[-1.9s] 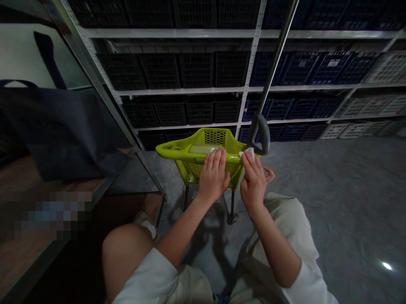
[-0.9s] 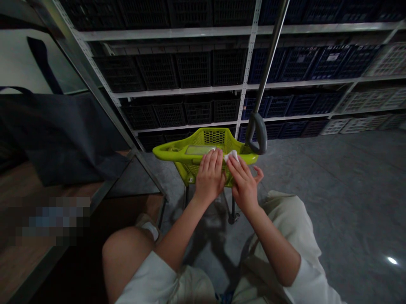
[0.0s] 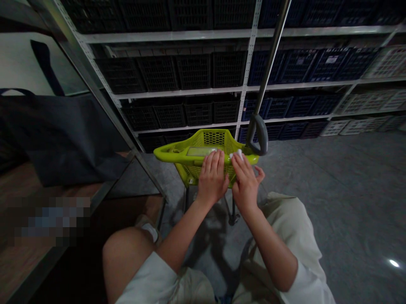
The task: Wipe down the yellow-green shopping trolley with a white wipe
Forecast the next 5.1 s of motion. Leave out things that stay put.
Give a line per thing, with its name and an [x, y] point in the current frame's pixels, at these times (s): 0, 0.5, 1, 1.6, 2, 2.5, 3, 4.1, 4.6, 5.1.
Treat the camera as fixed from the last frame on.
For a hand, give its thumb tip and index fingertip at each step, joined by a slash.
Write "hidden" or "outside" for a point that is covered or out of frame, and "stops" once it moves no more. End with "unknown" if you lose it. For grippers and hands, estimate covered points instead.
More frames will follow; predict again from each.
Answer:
white wipe: [237, 155] [249, 155] [250, 155] [251, 156] [231, 156] [230, 154] [230, 155] [230, 159] [244, 149] [218, 167]
left hand: [226, 172]/[223, 152] [225, 173]/[222, 152] [225, 173]/[223, 152] [224, 172]/[222, 151] [224, 171]/[221, 152] [225, 170]/[222, 152] [226, 171]/[223, 152] [222, 171]/[220, 152] [214, 171]/[215, 151] [191, 173]/[187, 155]
right hand: [239, 175]/[231, 154] [250, 177]/[242, 156] [254, 178]/[244, 156] [255, 177]/[246, 158] [238, 179]/[225, 161] [233, 177]/[220, 159] [235, 181]/[222, 159] [237, 184]/[226, 162] [253, 156]/[244, 149] [229, 174]/[213, 170]

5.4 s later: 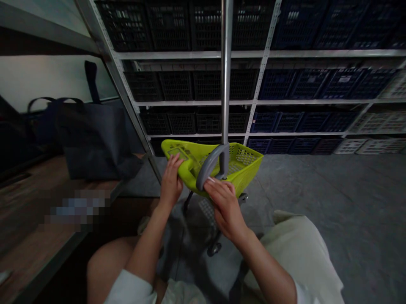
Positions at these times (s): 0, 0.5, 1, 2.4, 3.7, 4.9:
yellow-green shopping trolley: [218, 169] [227, 177] [238, 183] [230, 190] [225, 184] hidden
white wipe: [211, 180] hidden hidden [194, 146] [192, 140] [196, 169]
left hand: [179, 175]/[184, 160] [171, 162]/[163, 148] [194, 189]/[189, 174] [201, 177]/[186, 157] [200, 175]/[184, 153] unknown
right hand: [217, 200]/[199, 184] [238, 185]/[229, 180] [244, 192]/[235, 184] [214, 161]/[194, 158] [209, 153]/[191, 151] [211, 175]/[194, 174]

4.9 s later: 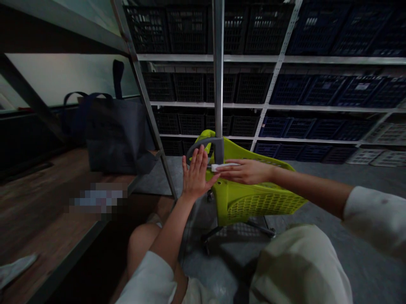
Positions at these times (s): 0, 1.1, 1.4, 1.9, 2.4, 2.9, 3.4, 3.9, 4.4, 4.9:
white wipe: [217, 168] [215, 143] [218, 165] [216, 165] [216, 171] [218, 167] [212, 155] [212, 146] [227, 164] [253, 182]
right hand: [231, 175]/[215, 173] [233, 159]/[217, 154] [232, 175]/[216, 173] [231, 174]/[215, 173] [231, 179]/[215, 177] [232, 174]/[217, 172] [230, 162]/[214, 159] [226, 157]/[211, 154] [237, 178]/[223, 167] [263, 198]/[252, 181]

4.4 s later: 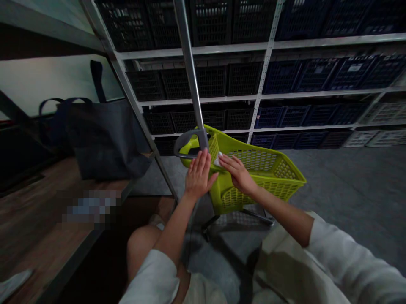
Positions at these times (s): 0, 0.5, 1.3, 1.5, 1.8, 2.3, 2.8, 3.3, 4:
white wipe: [219, 160] [247, 175] [251, 183] [236, 180] [232, 180] [222, 178] [221, 175] [239, 180] [224, 175]
left hand: [217, 173]/[208, 153] [226, 182]/[223, 166] [220, 193]/[219, 173] [221, 192]/[219, 173] [221, 192]/[218, 173] [219, 191]/[217, 173] [218, 191]/[217, 173] [222, 191]/[217, 173] [218, 190]/[216, 173]
right hand: [230, 172]/[215, 163] [259, 189]/[246, 174] [259, 202]/[248, 182] [245, 199]/[234, 179] [243, 202]/[231, 179] [232, 199]/[220, 177] [229, 196]/[216, 177] [246, 198]/[235, 178] [232, 195]/[221, 177]

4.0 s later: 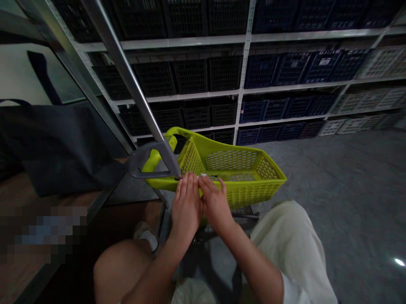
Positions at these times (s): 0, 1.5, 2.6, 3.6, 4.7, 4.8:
white wipe: [204, 177] [206, 179] [242, 186] [203, 189] [242, 185] [239, 186]
right hand: [213, 196]/[201, 179] [209, 195]/[199, 175] [247, 199]/[239, 178] [212, 196]/[201, 178] [248, 197]/[239, 178] [242, 195]/[233, 178]

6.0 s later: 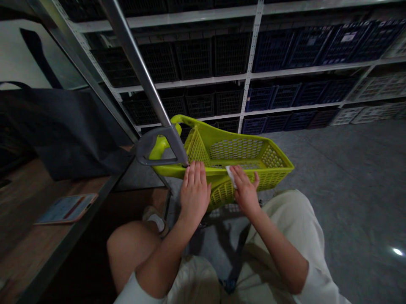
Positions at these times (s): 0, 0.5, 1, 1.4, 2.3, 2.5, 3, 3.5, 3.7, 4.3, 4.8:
yellow-green shopping trolley: [226, 165] [227, 166] [227, 166] [227, 166] [235, 168] [236, 166] [233, 166] [230, 165] [231, 165] [228, 165] [227, 166]
white wipe: [231, 175] [209, 176] [209, 178] [243, 175] [247, 175] [210, 180] [251, 174] [236, 174] [257, 174] [243, 175] [213, 178]
left hand: [209, 183]/[202, 163] [206, 182]/[203, 164] [206, 182]/[203, 164] [210, 182]/[204, 163] [216, 184]/[207, 163] [211, 183]/[208, 164] [216, 180]/[208, 163] [216, 180]/[207, 162] [218, 180]/[208, 162] [214, 181]/[205, 163] [209, 182]/[204, 165]
right hand: [241, 189]/[230, 168] [219, 186]/[206, 167] [220, 187]/[209, 167] [247, 189]/[239, 167] [249, 184]/[239, 167] [220, 184]/[209, 167] [255, 185]/[244, 167] [249, 186]/[235, 168] [262, 184]/[251, 167] [252, 189]/[242, 169] [222, 187]/[210, 169]

